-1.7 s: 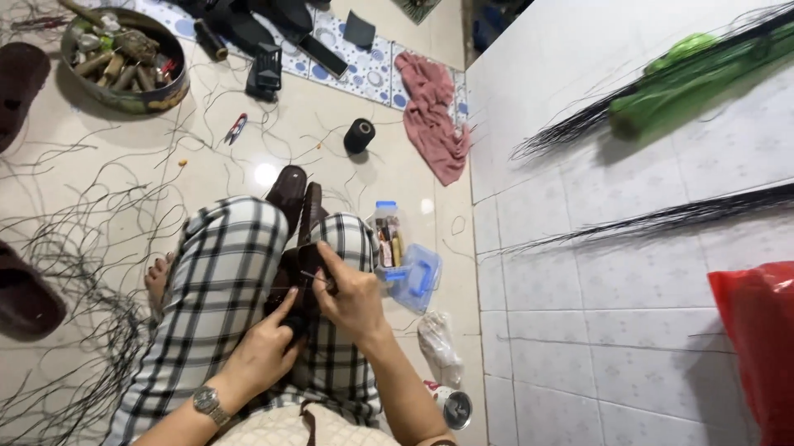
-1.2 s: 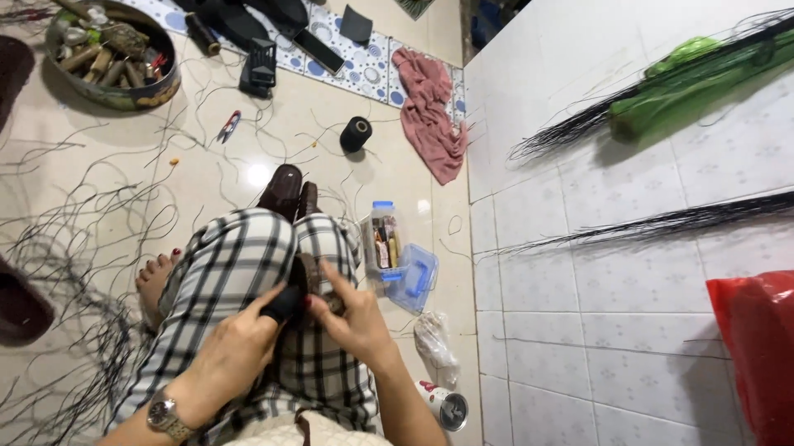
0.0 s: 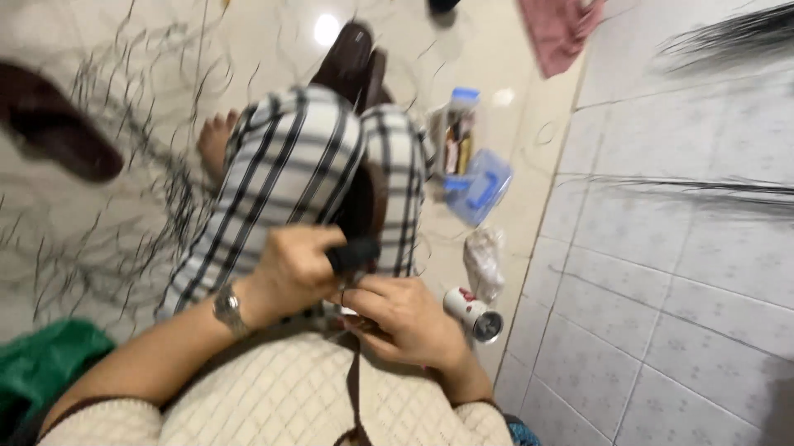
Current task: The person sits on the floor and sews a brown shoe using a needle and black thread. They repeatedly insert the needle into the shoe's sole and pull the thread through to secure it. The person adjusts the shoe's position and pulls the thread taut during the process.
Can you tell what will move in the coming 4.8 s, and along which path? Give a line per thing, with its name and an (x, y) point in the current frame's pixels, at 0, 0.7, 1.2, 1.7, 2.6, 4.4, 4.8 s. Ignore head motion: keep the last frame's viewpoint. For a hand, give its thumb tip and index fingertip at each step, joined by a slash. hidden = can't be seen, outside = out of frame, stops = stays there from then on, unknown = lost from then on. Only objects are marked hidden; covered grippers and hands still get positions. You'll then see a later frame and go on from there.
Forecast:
brown slide sandal: (363, 204) (342, 222) (359, 230) (360, 227) (341, 223) stops
wooden-handled sewing awl: (354, 315) (401, 259) (399, 261) (389, 253) (375, 269) (599, 302) (409, 281)
black sewing thread: hidden (338, 245) hidden hidden (354, 277) (465, 261) (380, 259)
left hand: (339, 263)/(329, 259) (327, 260)/(308, 183) (352, 246)/(355, 210) (353, 243)/(343, 224) (326, 292)/(344, 278) (57, 143)/(36, 132) (326, 254)/(313, 259)
right hand: (363, 330)/(347, 309) (393, 264)/(366, 240) (396, 272)/(371, 239) (386, 264)/(367, 235) (377, 266)/(365, 252) (625, 281)/(637, 285) (392, 273)/(400, 245)

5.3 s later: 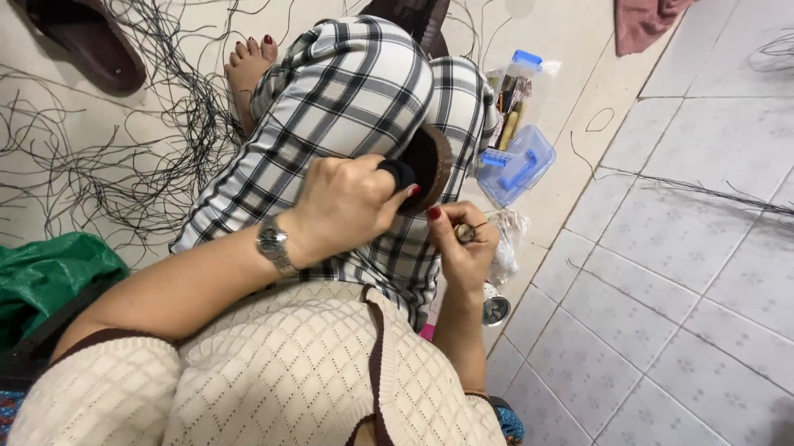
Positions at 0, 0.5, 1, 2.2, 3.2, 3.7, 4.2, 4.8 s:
brown slide sandal: (423, 167) (413, 169) (435, 179) (440, 186) (438, 184) (442, 186) (433, 177) (422, 170)
wooden-handled sewing awl: (463, 232) (477, 225) (481, 227) (454, 226) (468, 231) (463, 214) (440, 207) (445, 222)
black sewing thread: (478, 223) (397, 187) hidden hidden hidden hidden hidden hidden
left hand: (405, 190)/(376, 198) (137, 41)/(105, 51) (417, 201)/(408, 169) (422, 201)/(459, 155) (406, 203)/(411, 172) (416, 194)/(415, 177) (420, 167)/(417, 161) (389, 214)/(373, 219)
right hand: (431, 218)/(429, 224) (461, 232)/(450, 198) (470, 239)/(450, 195) (447, 236)/(449, 215) (454, 235)/(437, 204) (462, 235)/(443, 204) (446, 222)/(433, 198) (447, 228)/(446, 214)

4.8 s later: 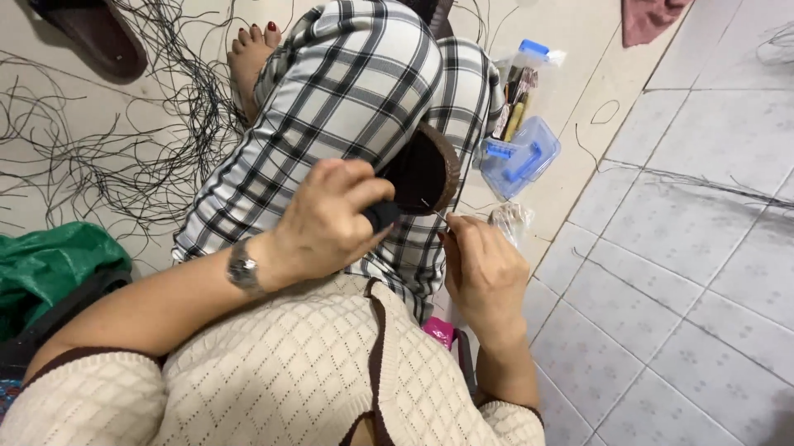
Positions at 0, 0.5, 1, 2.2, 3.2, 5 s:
brown slide sandal: (423, 171) (423, 171) (424, 172) (405, 176) (424, 169) (413, 171)
wooden-handled sewing awl: (447, 224) (442, 227) (469, 259) (686, 332) (477, 210) (472, 232)
black sewing thread: hidden (423, 218) (431, 232) (584, 259) hidden (391, 193)
left hand: (390, 216)/(373, 221) (394, 225)/(405, 211) (401, 218)/(410, 200) (123, 22)/(106, 19) (404, 184)/(374, 200) (85, 35)/(65, 40)
right hand: (449, 230)/(447, 216) (450, 235)/(444, 216) (438, 257)/(445, 251) (729, 327)/(750, 326) (444, 190)/(455, 162) (455, 233)/(441, 205)

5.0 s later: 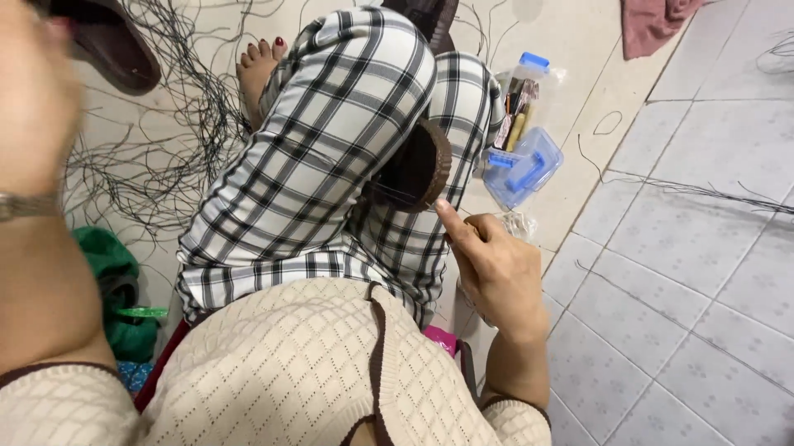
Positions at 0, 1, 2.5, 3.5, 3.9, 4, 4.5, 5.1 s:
brown slide sandal: (413, 167) (449, 177) (453, 178) (457, 187) (454, 182) (454, 177) (423, 172) (423, 172)
wooden-handled sewing awl: (471, 229) (476, 221) (518, 298) (485, 232) (476, 220) (474, 217) (441, 235) (443, 230)
black sewing thread: (392, 192) hidden hidden hidden hidden hidden hidden (426, 224)
left hand: (95, 31)/(75, 35) (432, 191)/(424, 177) (432, 200)/(441, 160) (436, 185)/(437, 172) (434, 193)/(430, 174) (431, 195)/(430, 171) (392, 241)/(362, 233) (401, 229)/(415, 211)
right hand: (455, 230)/(440, 201) (465, 228)/(452, 193) (511, 291)/(513, 249) (473, 239)/(463, 200) (469, 229)/(454, 196) (466, 224)/(454, 194) (438, 243)/(437, 224) (448, 235)/(445, 219)

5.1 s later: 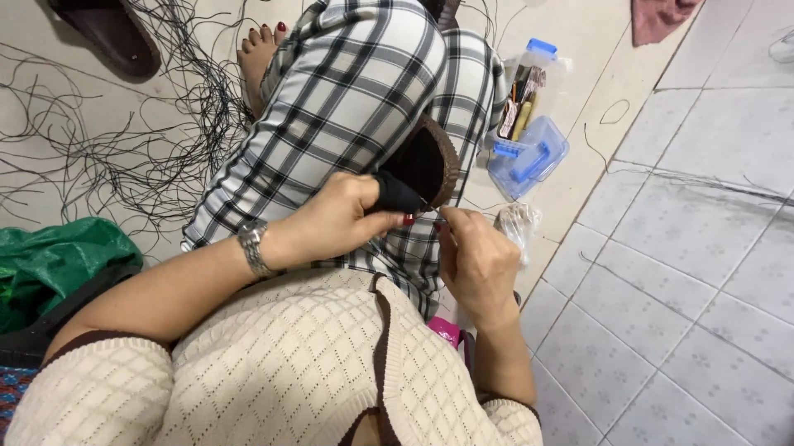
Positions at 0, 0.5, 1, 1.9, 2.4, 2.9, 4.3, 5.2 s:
brown slide sandal: (426, 161) (418, 161) (412, 162) (413, 152) (423, 167) (410, 159) (422, 132) (422, 147)
wooden-handled sewing awl: (442, 218) (451, 247) (460, 258) (448, 244) (490, 255) (663, 297) (464, 253) (485, 221)
black sewing thread: (424, 212) (426, 220) (429, 230) (421, 218) (453, 236) (582, 248) hidden (402, 176)
left hand: (399, 218)/(412, 199) (389, 208)/(409, 180) (397, 207)/(403, 185) (401, 202)/(398, 173) (401, 218)/(395, 209) (134, 7)/outside (406, 201)/(373, 204) (45, 44)/(12, 34)
right hand: (447, 223)/(444, 206) (423, 248)/(426, 237) (440, 250)/(446, 240) (421, 246)/(434, 226) (467, 253)/(465, 254) (718, 305)/(726, 284) (434, 232)/(432, 223) (471, 232)/(465, 195)

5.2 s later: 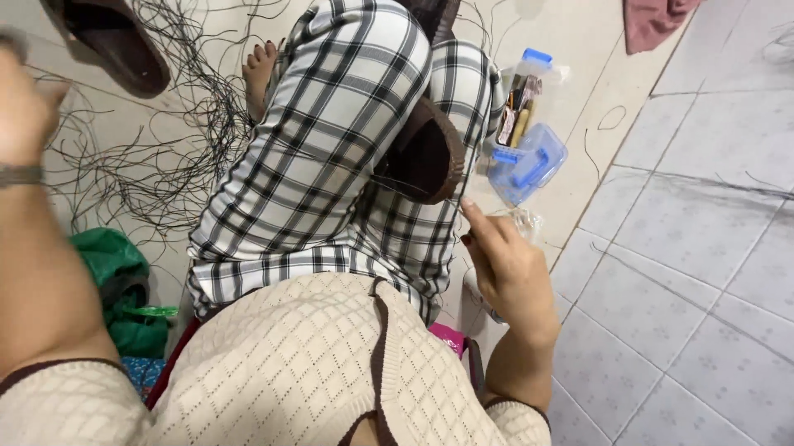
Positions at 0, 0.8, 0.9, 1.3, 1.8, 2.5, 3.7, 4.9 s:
brown slide sandal: (423, 154) (452, 183) (452, 182) (445, 184) (422, 159) (422, 159) (423, 164) (419, 166)
wooden-handled sewing awl: (484, 227) (484, 234) (482, 231) (469, 221) (449, 219) (435, 224) (470, 259) (470, 252)
black sewing thread: (403, 185) hidden hidden hidden hidden (405, 210) (437, 235) (445, 225)
left hand: (62, 51)/(31, 41) (431, 183)/(443, 162) (433, 174)/(443, 161) (430, 176)/(437, 168) (415, 192)/(400, 186) (384, 217)/(401, 199) (410, 217)/(418, 202) (400, 213)/(377, 210)
right hand: (470, 237)/(464, 201) (469, 243)/(461, 196) (470, 237)/(459, 196) (469, 240)/(454, 202) (445, 230)/(448, 203) (448, 227)/(439, 219) (444, 258)/(449, 254) (450, 234)/(470, 211)

